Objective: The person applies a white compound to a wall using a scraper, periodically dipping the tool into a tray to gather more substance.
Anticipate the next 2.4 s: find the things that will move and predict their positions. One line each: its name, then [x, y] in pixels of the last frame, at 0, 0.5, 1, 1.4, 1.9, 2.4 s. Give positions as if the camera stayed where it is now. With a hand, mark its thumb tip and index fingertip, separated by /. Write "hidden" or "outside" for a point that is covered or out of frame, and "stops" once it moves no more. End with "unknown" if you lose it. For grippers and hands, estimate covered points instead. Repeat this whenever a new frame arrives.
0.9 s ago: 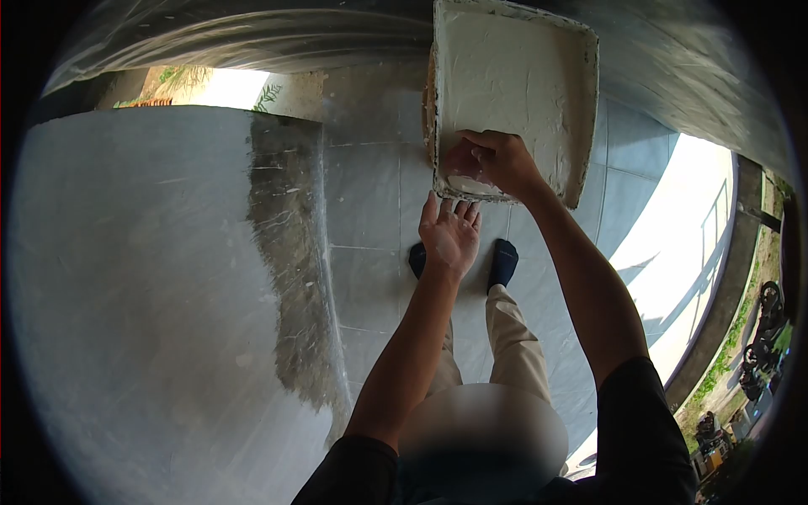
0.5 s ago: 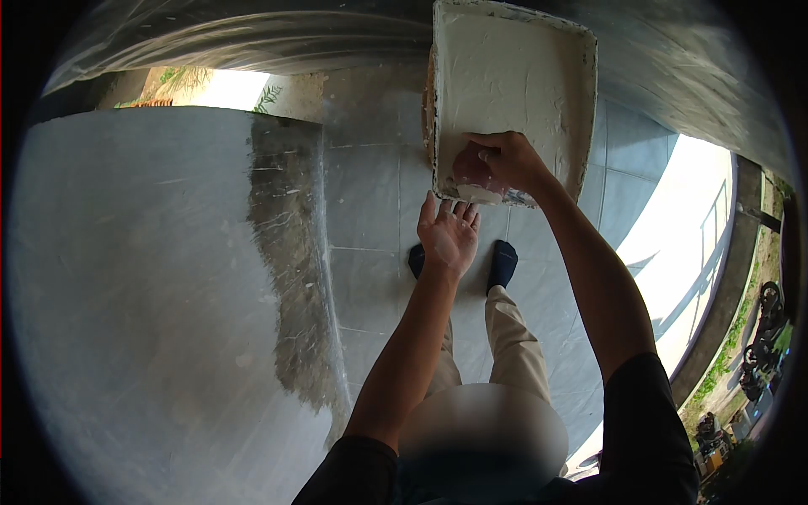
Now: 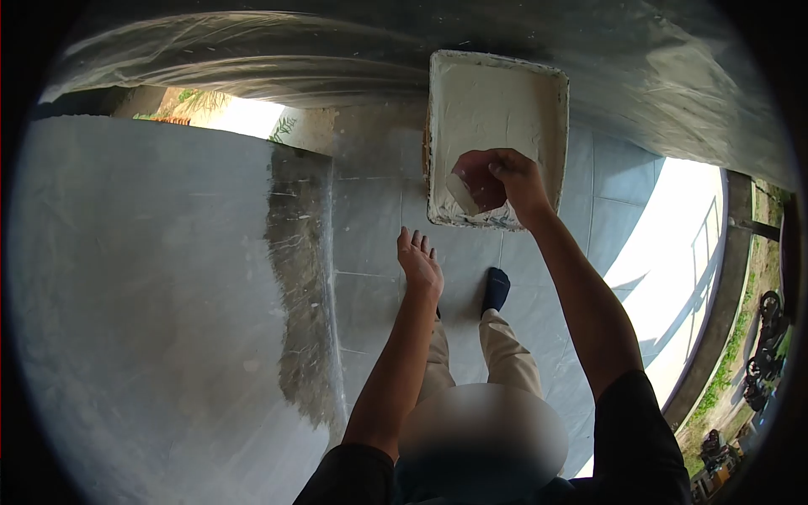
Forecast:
red plastic scraper: [477, 182] [426, 161] [167, 287] [107, 429] hidden hidden
left hand: [401, 226]/[408, 228] [360, 236]/[337, 211] [169, 384]/[139, 352] [137, 484]/[115, 468] unknown
right hand: [490, 168]/[483, 156] [453, 151]/[435, 135] [181, 289]/[165, 263] [113, 434]/[101, 417] unknown

